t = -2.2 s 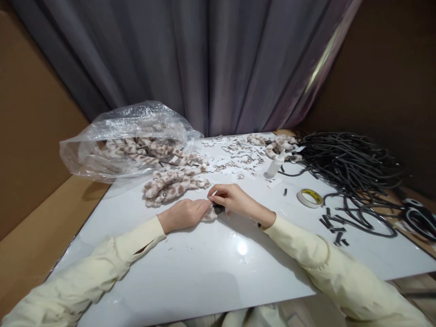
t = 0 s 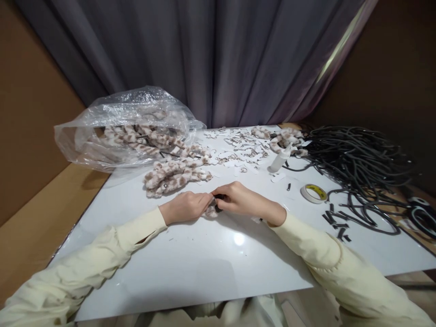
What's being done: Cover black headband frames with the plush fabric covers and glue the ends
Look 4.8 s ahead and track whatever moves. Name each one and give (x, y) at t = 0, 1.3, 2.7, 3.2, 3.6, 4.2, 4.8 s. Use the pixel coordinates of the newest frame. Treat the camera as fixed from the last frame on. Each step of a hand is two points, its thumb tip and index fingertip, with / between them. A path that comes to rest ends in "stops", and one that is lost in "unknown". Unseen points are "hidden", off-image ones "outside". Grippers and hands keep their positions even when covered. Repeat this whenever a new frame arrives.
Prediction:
brown-and-white spotted plush band: (211, 211) (204, 212) (208, 188) (203, 178) (201, 182) (196, 185) (212, 193)
short black cord piece: (218, 203) hidden (222, 189) (217, 194) (220, 196) stops
left hand: (209, 204)/(208, 204) (214, 187)/(216, 186) (208, 199)/(220, 185) (215, 197)/(215, 196) (214, 206)/(216, 203) (216, 211)/(221, 205) (215, 209)/(214, 206)
right hand: (219, 201)/(212, 204) (220, 188)/(213, 184) (233, 191)/(224, 185) (231, 207)/(221, 203) (231, 198)/(226, 199) (230, 200)/(233, 212) (231, 195)/(226, 196)

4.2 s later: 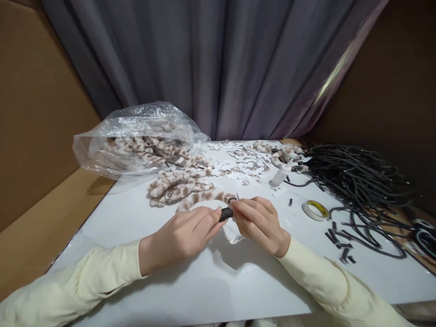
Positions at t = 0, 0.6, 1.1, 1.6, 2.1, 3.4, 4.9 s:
brown-and-white spotted plush band: (202, 197) (217, 206) (199, 232) (200, 242) (200, 243) (201, 244) (203, 245)
short black cord piece: (226, 213) (225, 211) (221, 205) (218, 201) (218, 202) (219, 203) (220, 208)
left hand: (221, 224)/(225, 218) (220, 221)/(219, 218) (220, 201)/(213, 210) (218, 197)/(208, 207) (218, 196)/(205, 207) (219, 196)/(208, 209) (214, 207)/(212, 209)
right hand: (234, 214)/(236, 226) (235, 209)/(231, 209) (227, 209)/(220, 202) (227, 207)/(219, 196) (225, 203)/(218, 199) (219, 206)/(215, 202) (222, 213)/(215, 205)

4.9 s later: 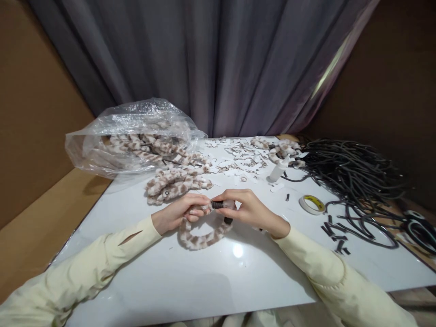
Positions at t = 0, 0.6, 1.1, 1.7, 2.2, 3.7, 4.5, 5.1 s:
brown-and-white spotted plush band: (201, 242) (201, 250) (201, 248) (202, 242) (204, 241) (204, 233) (203, 236) (204, 238)
short black cord piece: (217, 204) (217, 211) (216, 211) (217, 203) (217, 202) (225, 177) (220, 203) (222, 210)
left hand: (211, 204)/(209, 206) (213, 208)/(206, 218) (212, 211)/(202, 218) (208, 197)/(212, 200) (215, 202)/(209, 205) (210, 198)/(206, 205) (218, 205)/(209, 215) (221, 217)/(210, 228)
right hand: (219, 210)/(212, 202) (217, 213)/(215, 212) (217, 212)/(213, 212) (220, 208)/(212, 185) (217, 208)/(209, 193) (236, 184)/(230, 188) (221, 204)/(219, 202) (225, 212)/(222, 209)

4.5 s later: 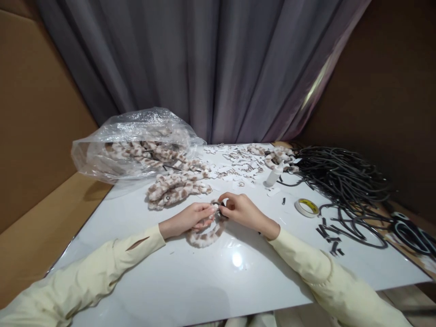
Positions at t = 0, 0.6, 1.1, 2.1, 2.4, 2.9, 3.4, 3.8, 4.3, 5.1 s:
brown-and-white spotted plush band: (204, 239) (205, 241) (206, 242) (205, 242) (204, 243) (206, 245) (207, 250) (207, 251) (203, 255) (209, 251)
short black cord piece: (220, 206) (222, 213) (221, 212) (245, 168) (244, 172) stops
left hand: (218, 208)/(210, 218) (221, 220)/(211, 231) (221, 217)/(211, 229) (219, 209)/(210, 218) (215, 206)/(207, 214) (216, 201)/(211, 210) (214, 201)/(209, 205) (213, 201)/(213, 206) (214, 202)/(212, 209) (215, 205)/(217, 216)
right hand: (221, 207)/(219, 205) (224, 215)/(222, 212) (225, 209)/(223, 208) (255, 169)/(257, 169) (226, 203)/(220, 191) (218, 208)/(216, 209) (214, 206)/(216, 203) (217, 206)/(211, 199) (214, 208)/(219, 208) (219, 208)/(211, 205)

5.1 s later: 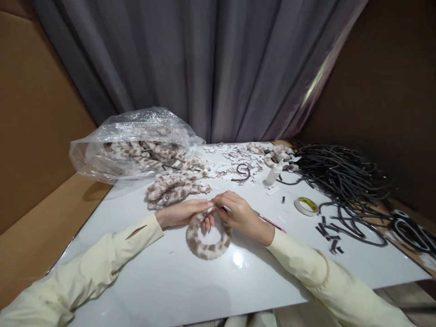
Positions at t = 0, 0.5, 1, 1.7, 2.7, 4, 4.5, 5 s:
brown-and-white spotted plush band: (208, 251) (208, 258) (189, 176) (216, 217) (212, 219) (208, 213) (209, 207) (226, 198)
short black cord piece: (243, 171) (241, 172) (264, 156) (270, 208) (249, 190) (244, 192) (255, 199) (252, 201)
left hand: (213, 204)/(216, 215) (211, 213)/(207, 215) (202, 170)/(202, 169) (238, 205)/(236, 202) (236, 178)/(221, 193) (237, 209)/(236, 198) (234, 192)/(228, 200) (230, 200)/(217, 207)
right hand: (218, 208)/(210, 205) (242, 181)/(239, 180) (260, 144)/(256, 141) (241, 190)/(231, 198) (231, 186)/(232, 183) (238, 180)/(233, 179) (237, 179)/(233, 181) (243, 178)/(236, 192)

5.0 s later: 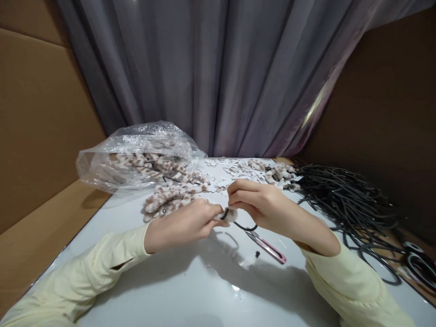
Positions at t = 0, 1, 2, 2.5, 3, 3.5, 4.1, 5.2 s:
brown-and-white spotted plush band: (221, 218) (238, 219) (207, 226) (206, 220) (212, 189) (218, 191) (241, 222) (212, 221)
short black cord piece: (245, 227) (260, 230) (220, 198) (230, 216) (219, 202) (227, 199) (238, 220) (219, 205)
left hand: (225, 220)/(212, 227) (227, 219)/(238, 214) (220, 191)/(216, 194) (222, 189)/(213, 192) (207, 193)/(216, 185) (211, 201)/(219, 204) (227, 227)/(231, 235) (218, 190)/(212, 193)
right hand: (239, 199)/(231, 214) (232, 210)/(232, 211) (225, 204)/(229, 213) (219, 195)/(221, 204) (221, 194)/(225, 200) (243, 206)/(238, 210) (244, 206)/(236, 217) (222, 201)/(223, 207)

